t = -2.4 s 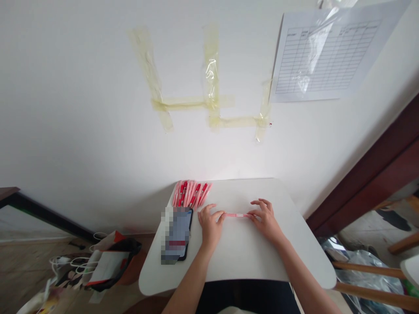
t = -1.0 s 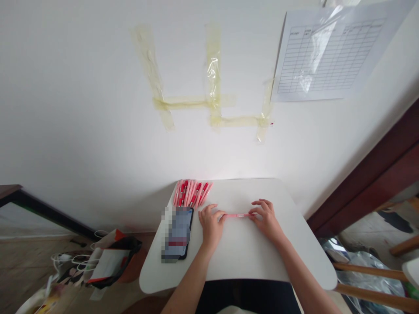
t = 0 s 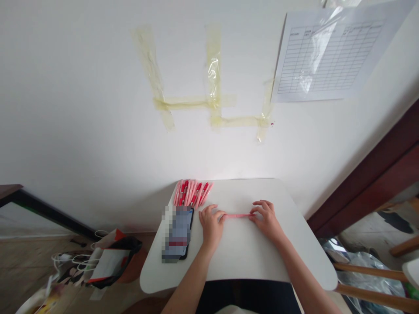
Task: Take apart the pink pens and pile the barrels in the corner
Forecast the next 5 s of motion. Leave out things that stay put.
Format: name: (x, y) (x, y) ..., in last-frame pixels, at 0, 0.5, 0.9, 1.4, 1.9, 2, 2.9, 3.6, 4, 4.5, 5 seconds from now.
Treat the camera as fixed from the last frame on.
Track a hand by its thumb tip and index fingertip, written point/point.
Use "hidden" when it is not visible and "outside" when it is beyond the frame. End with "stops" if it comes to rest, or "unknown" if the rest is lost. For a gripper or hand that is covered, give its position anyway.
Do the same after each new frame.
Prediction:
pink pen barrel: (244, 216) (244, 217) (244, 215) (246, 212) (249, 210) (249, 210) (251, 206) stops
short pink pen grip section: (229, 215) (229, 217) (229, 215) (228, 213) (225, 211) (224, 211) (221, 211) (222, 211) (224, 212) (227, 213) (220, 209)
left hand: (224, 216)/(226, 216) (223, 216)/(225, 216) (223, 215)/(224, 215) (221, 213)/(222, 214) (218, 211)/(219, 212) (217, 211)/(219, 212) (214, 211)/(216, 211) (214, 211)/(216, 211) (216, 211)/(218, 212) (219, 211)/(221, 212) (213, 209)/(214, 209)
right hand: (252, 215)/(251, 214) (252, 214)/(250, 215) (252, 214)/(250, 213) (254, 211)/(252, 211) (256, 209)/(254, 208) (256, 209)/(254, 208) (258, 208)/(257, 208) (258, 208)/(259, 209) (253, 213)/(250, 206) (250, 216)/(247, 214) (258, 209)/(254, 208)

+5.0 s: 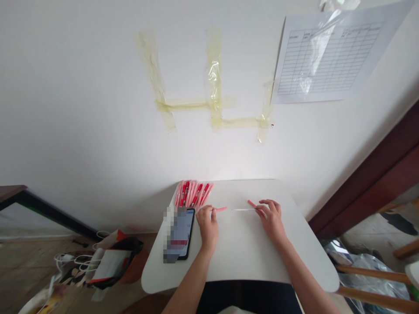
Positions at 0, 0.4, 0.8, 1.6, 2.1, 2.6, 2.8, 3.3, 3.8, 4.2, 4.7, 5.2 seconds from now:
pink pen barrel: (253, 205) (252, 204) hidden hidden hidden hidden hidden hidden hidden (253, 205) (252, 209) (242, 219)
white pen refill: (243, 209) (242, 214) (238, 214) (231, 211) (232, 215) (234, 212) (236, 212) (235, 209) stops
left hand: (213, 210)/(215, 210) (214, 211)/(216, 212) (219, 216)/(219, 216) (221, 212)/(220, 219) (228, 220)/(226, 221) (226, 221)/(226, 224) (226, 219)/(227, 223) (226, 211)/(226, 214) (227, 210)/(225, 213) (223, 211)/(225, 210) (226, 221)/(229, 216) (233, 223)/(233, 217)
right hand: (258, 210)/(255, 208) (257, 209)/(254, 209) (252, 204)/(249, 206) (239, 200)/(236, 199) (234, 208)/(237, 206) (235, 205)/(238, 202) (236, 207)/(237, 203) (236, 209)/(236, 206) (237, 207)/(236, 206) (255, 208)/(253, 202) (261, 212)/(259, 210) (252, 218)/(249, 215)

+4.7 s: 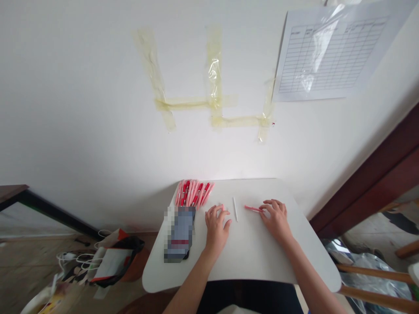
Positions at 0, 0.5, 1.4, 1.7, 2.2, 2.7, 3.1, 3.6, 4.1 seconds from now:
pink pen barrel: (253, 208) (243, 218) (242, 217) (243, 219) (250, 208) (246, 210) (244, 209) (242, 208) hidden
small pink pen clicker: hidden (234, 225) (234, 225) (234, 225) (242, 209) (243, 218) (247, 214) stops
left hand: (227, 220)/(230, 215) (234, 223)/(234, 216) (234, 224)/(233, 224) (233, 225)/(233, 224) (232, 227)/(231, 220) (231, 226)/(230, 223) (230, 226)/(230, 222) (222, 216)/(224, 214) (218, 230)/(219, 229)
right hand: (262, 211)/(260, 210) (253, 217)/(249, 215) (249, 214)/(247, 211) (250, 215)/(246, 214) (259, 204)/(257, 204) (249, 202)/(247, 205) (245, 200)/(242, 195) (243, 207)/(242, 200) (237, 219)/(233, 216)

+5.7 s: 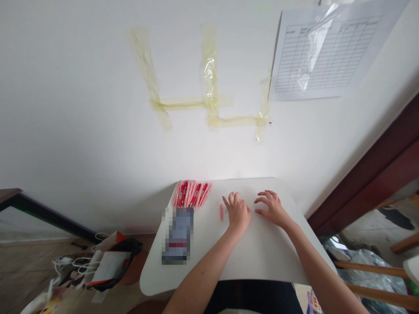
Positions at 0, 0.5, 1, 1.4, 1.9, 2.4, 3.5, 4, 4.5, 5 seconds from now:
left hand: (245, 207)/(246, 206) (247, 207)/(246, 206) (242, 206)/(241, 204) (218, 213)/(219, 208) (215, 219)/(215, 215) (216, 219)/(216, 213) (222, 210)/(225, 213) (221, 210)/(223, 213) (220, 215)/(222, 216) (221, 216)/(222, 218)
right hand: (258, 209)/(255, 204) (254, 210)/(254, 206) (256, 211)/(254, 205) (256, 204)/(253, 199) (259, 205)/(256, 202) (259, 204)/(256, 202) (235, 200)/(235, 197) (235, 200)/(236, 197) (236, 200)/(235, 198) (232, 201)/(234, 198)

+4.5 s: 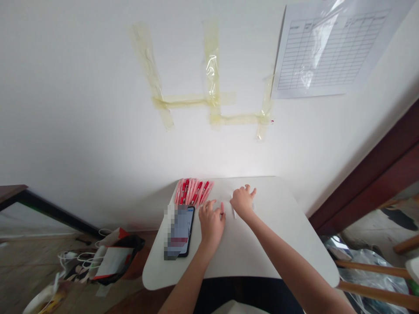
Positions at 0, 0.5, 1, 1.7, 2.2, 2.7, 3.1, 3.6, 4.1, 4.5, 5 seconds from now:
white pen refill: (232, 209) (233, 210) (233, 208) (239, 201) (239, 201) (239, 201) (237, 203) (236, 205) (237, 208) (238, 214) (239, 210)
left hand: (221, 213)/(223, 214) (222, 214)/(223, 215) (223, 216)/(225, 217) (230, 212)/(232, 213) (230, 212)/(232, 213) (230, 211)/(232, 212) (230, 211)/(232, 212) (230, 212)/(232, 212) (231, 214)/(232, 214) (231, 217)/(234, 217) (227, 213)/(225, 206)
right hand: (237, 198)/(236, 196) (233, 199)/(235, 196) (236, 196)/(238, 192) (244, 190)/(244, 192) (244, 190)/(243, 192) (244, 190)/(244, 192) (242, 192)/(241, 194) (241, 195)/(240, 198) (247, 200)/(248, 188) (249, 212)/(240, 213) (251, 210)/(246, 209)

